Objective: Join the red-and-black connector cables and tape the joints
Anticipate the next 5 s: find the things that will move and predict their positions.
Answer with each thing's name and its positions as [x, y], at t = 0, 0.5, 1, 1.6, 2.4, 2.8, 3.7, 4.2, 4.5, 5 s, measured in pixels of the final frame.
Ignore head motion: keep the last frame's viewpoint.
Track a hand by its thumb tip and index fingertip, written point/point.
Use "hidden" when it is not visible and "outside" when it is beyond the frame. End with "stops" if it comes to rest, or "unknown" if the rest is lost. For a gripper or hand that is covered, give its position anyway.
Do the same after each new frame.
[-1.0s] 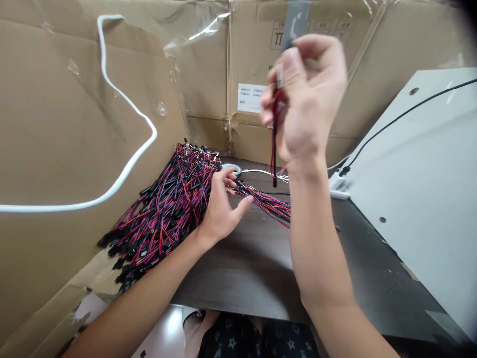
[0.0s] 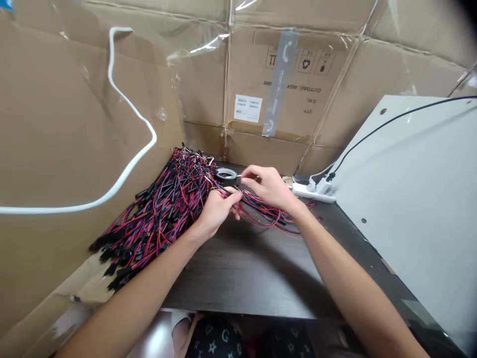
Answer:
red-and-black connector cable: [250, 212] [257, 217] [255, 216] [255, 221] [254, 228] [258, 226] [254, 222] [256, 220] [257, 221] [254, 227]
left hand: [247, 195]/[242, 200] [251, 207]/[248, 206] [250, 203]/[244, 204] [238, 190]/[237, 192] [238, 193]/[236, 191] [246, 204]/[244, 201] [245, 202]/[241, 205] [242, 200]/[242, 197] [242, 196]/[239, 198] [235, 189]/[231, 197]
right hand: [243, 180]/[242, 184] [263, 220]/[262, 227] [262, 223]/[265, 226] [262, 232]/[271, 235] [264, 235]/[267, 242] [263, 233]/[264, 239] [255, 231]/[257, 233] [259, 220]/[259, 231] [259, 223]/[260, 233] [263, 237]/[262, 236]

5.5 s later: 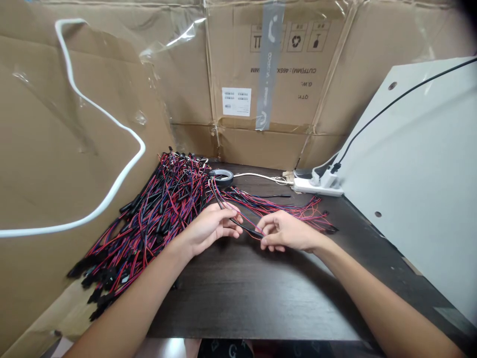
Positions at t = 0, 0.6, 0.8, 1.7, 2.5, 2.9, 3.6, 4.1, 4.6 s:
red-and-black connector cable: [251, 232] [249, 239] [247, 249] [256, 253] [254, 239] [249, 241] [249, 246] [249, 243] [251, 248]
left hand: [239, 214]/[238, 213] [227, 210]/[217, 192] [226, 214]/[233, 209] [236, 242]/[240, 247] [285, 235]/[281, 235] [281, 227]/[276, 232] [279, 227]/[273, 231] [275, 224]/[271, 228] [275, 229]/[269, 228]
right hand: [263, 244]/[258, 236] [261, 247]/[265, 254] [258, 260]/[258, 263] [305, 239]/[289, 246] [283, 227]/[283, 222] [281, 218]/[274, 213] [284, 225]/[283, 224] [275, 222]/[273, 221] [278, 221]/[275, 219]

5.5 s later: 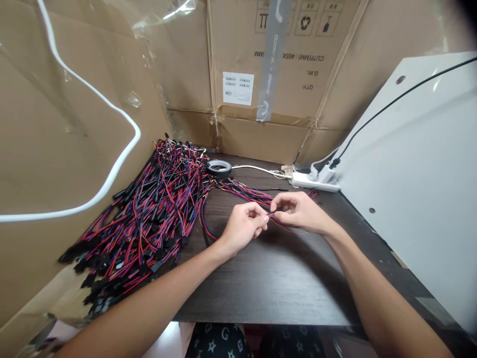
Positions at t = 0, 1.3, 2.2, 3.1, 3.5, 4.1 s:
red-and-black connector cable: [243, 235] [243, 238] [246, 242] [245, 245] [244, 238] [244, 234]
left hand: [272, 217]/[266, 221] [270, 221]/[267, 224] [272, 221]/[270, 221] [269, 221]/[264, 222] [265, 209]/[263, 211] [263, 209]/[260, 211]
right hand: [277, 216]/[273, 214] [268, 217]/[273, 221] [275, 216]/[273, 217] [272, 221]/[271, 219] [265, 205]/[267, 204] [263, 210]/[266, 208]

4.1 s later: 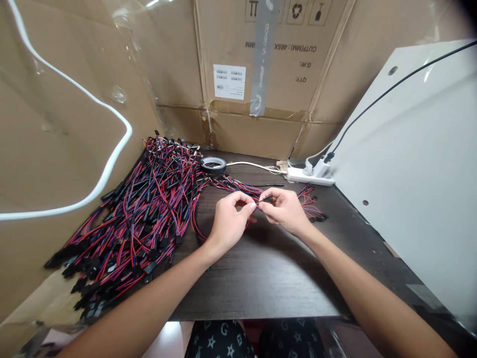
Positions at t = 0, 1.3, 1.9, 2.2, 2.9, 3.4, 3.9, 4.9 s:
red-and-black connector cable: [238, 232] [238, 246] [238, 232] stops
left hand: [258, 205]/[255, 207] [269, 216]/[262, 220] [267, 214]/[260, 217] [264, 214]/[262, 219] [259, 218]/[257, 223] [260, 224]/[259, 228] [261, 223]/[261, 227] [256, 223]/[262, 227]
right hand: [258, 206]/[261, 204] [265, 217]/[267, 215] [263, 210]/[264, 211] [263, 210]/[264, 210] [266, 215]/[262, 222] [276, 217]/[278, 224] [281, 213]/[280, 220] [269, 222]/[267, 233]

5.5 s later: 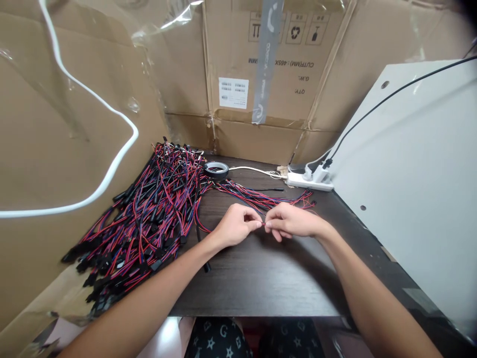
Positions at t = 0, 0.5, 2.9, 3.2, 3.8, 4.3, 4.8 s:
red-and-black connector cable: [240, 231] [239, 229] [242, 230] [238, 224] [231, 221] [235, 222] [235, 224]
small grey piece of tape: hidden hidden hidden [256, 194] [246, 205] [259, 190] [258, 194]
left hand: [261, 224]/[262, 227] [259, 221]/[259, 224] [260, 227]/[261, 231] [253, 220]/[254, 224] [253, 224]/[250, 225] [252, 216]/[251, 219] [252, 218]/[252, 222]
right hand: [267, 226]/[270, 235] [265, 218]/[265, 226] unknown

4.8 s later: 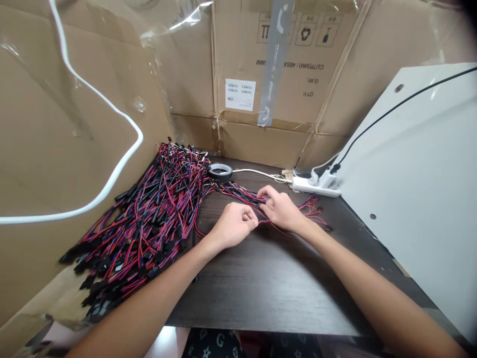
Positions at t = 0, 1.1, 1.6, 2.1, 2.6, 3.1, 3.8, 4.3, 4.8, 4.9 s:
red-and-black connector cable: [238, 229] [242, 228] [240, 232] [242, 233] [241, 230] [243, 231] [244, 233] stops
small grey piece of tape: [262, 198] [275, 188] [269, 194] [263, 200] [254, 200] [260, 216] [263, 228] [263, 235] stops
left hand: [256, 224]/[256, 228] [266, 224]/[263, 226] [259, 226]/[260, 229] [261, 227]/[262, 231] [263, 226]/[260, 229] [260, 233]/[261, 239] [252, 234]/[264, 239] [254, 236]/[255, 229] [254, 238]/[253, 235] [255, 238]/[253, 235]
right hand: [263, 206]/[259, 200] [275, 190]/[282, 188] [263, 200]/[264, 185] [260, 201]/[257, 198] [255, 202]/[259, 202] [265, 218]/[259, 211] [269, 229]/[258, 225] [269, 233]/[258, 229] [266, 236]/[257, 232] [266, 236]/[257, 232]

